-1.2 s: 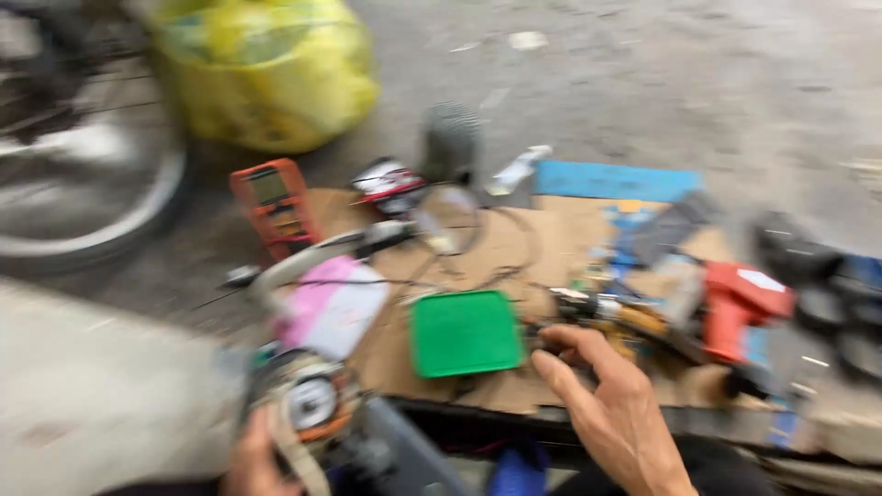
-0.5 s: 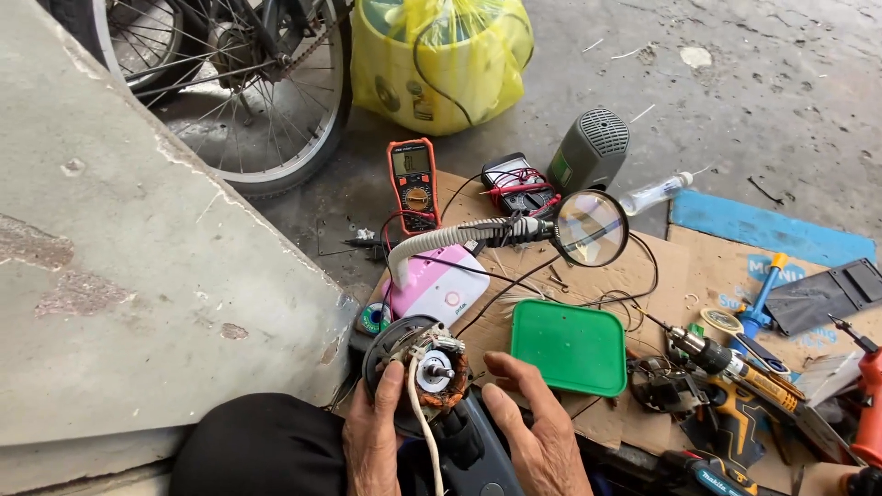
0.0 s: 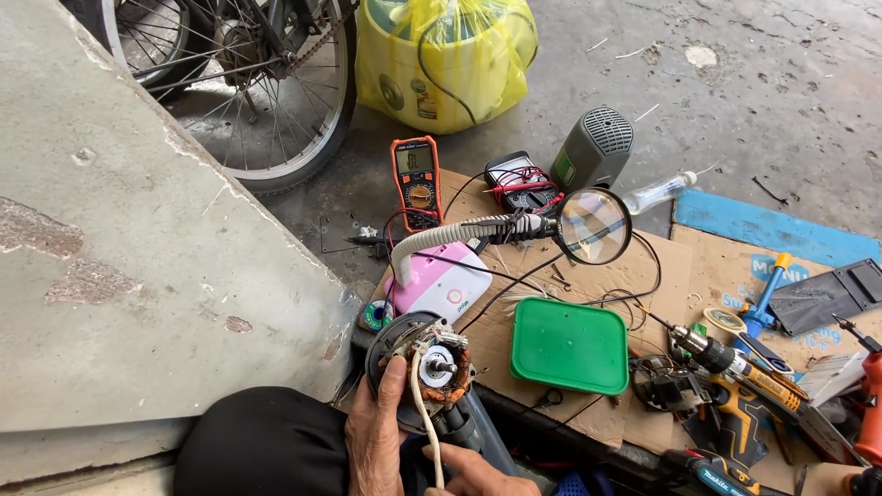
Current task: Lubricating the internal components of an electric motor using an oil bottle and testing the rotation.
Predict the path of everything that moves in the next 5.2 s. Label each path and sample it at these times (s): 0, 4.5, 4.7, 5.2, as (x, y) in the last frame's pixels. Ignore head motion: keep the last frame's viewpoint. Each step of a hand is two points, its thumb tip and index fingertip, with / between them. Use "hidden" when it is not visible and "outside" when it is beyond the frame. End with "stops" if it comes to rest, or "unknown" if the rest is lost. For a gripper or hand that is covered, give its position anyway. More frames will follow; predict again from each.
metal motor end cover with black gearbox: (668, 383) (714, 355) (706, 356) (588, 376)
left hand: (398, 361)/(398, 344) (390, 371)/(385, 350) (405, 410)/(386, 349) (389, 354)/(396, 348)
right hand: (434, 487)/(423, 450) (782, 383)/(733, 357) (768, 381)/(730, 356) (634, 387)/(604, 361)

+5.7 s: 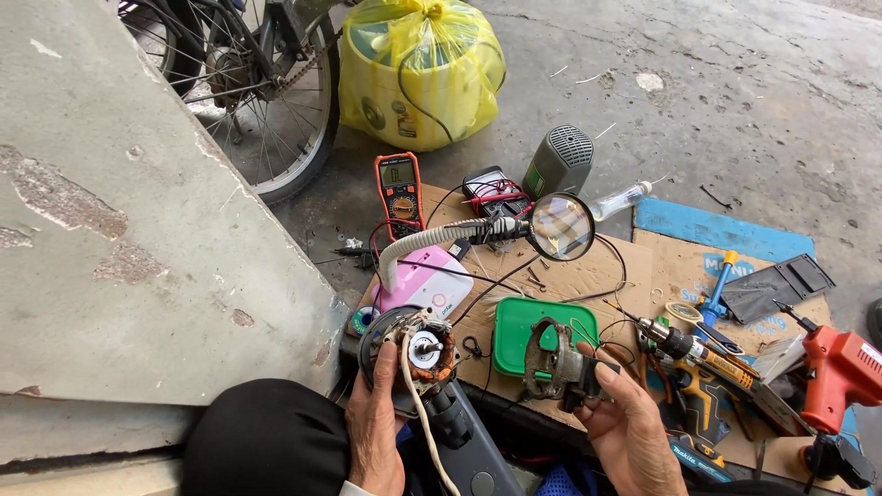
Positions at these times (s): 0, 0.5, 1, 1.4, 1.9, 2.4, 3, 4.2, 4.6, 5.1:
fan motor with copper windings on gray stand: (416, 350) (426, 351) (427, 351) (426, 349) (421, 349) (415, 354) (398, 358) (410, 356) (423, 350) (424, 350)
metal motor end cover with black gearbox: (564, 365) (581, 368) (586, 369) (581, 368) (574, 367) (566, 372) (548, 379) (502, 402) (503, 400) (582, 355)
left hand: (383, 347)/(390, 344) (398, 350)/(394, 342) (401, 345)/(390, 341) (398, 344)/(387, 337) (386, 348)/(376, 358) (386, 405)/(392, 397) (433, 451)/(430, 428) (300, 358)/(320, 334) (403, 328)/(391, 313) (396, 326)/(385, 311)
right hand: (602, 369)/(586, 347) (617, 374)/(594, 358) (615, 376)/(588, 360) (602, 384)/(579, 374) (593, 377)/(565, 365) (584, 383)/(556, 367) (578, 389)/(545, 376) (526, 408)/(501, 407) (527, 407)/(503, 407) (619, 352)/(600, 351)

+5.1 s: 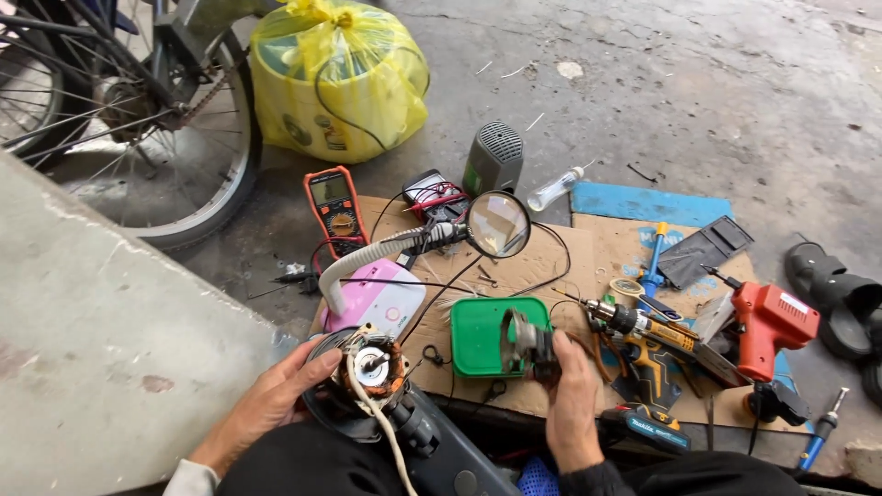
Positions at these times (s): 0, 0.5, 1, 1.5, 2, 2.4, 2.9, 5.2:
fan motor with copper windings on gray stand: (364, 372) (374, 358) (372, 367) (421, 358) (458, 364) (460, 361) (467, 361) (467, 355)
metal motor end cover with black gearbox: (529, 344) (523, 317) stops
left hand: (330, 353)/(323, 336) (350, 339)/(364, 344) (366, 339)/(379, 345) (371, 352)/(417, 345) (414, 392)/(424, 371) (416, 383)/(428, 377) (424, 385)/(431, 390) unknown
right hand: (562, 337)/(546, 338) (507, 326)/(542, 315) (371, 391)/(410, 307) (414, 378)/(439, 309) (451, 381)/(470, 318) (458, 385)/(472, 317) (471, 384)/(481, 318) (472, 372)/(461, 315)

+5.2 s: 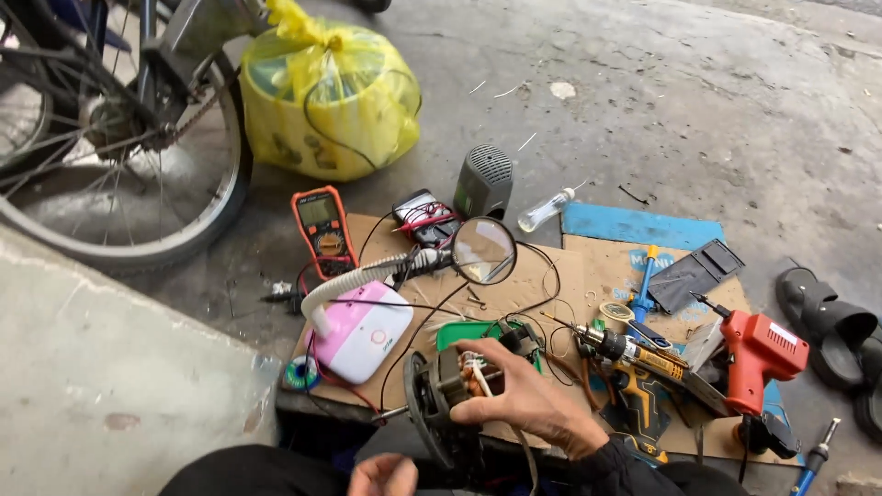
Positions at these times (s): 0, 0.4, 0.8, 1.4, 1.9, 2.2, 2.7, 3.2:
fan motor with copper windings on gray stand: (449, 387) (452, 395) (445, 396) (447, 393) (452, 394) (462, 399) stops
right hand: (454, 406)/(446, 343) (448, 413)/(448, 345) (440, 409)/(444, 346) (444, 406)/(447, 344) (460, 388)/(459, 338) (512, 335)/(503, 317) (564, 292)/(559, 285) (550, 344)/(543, 328)

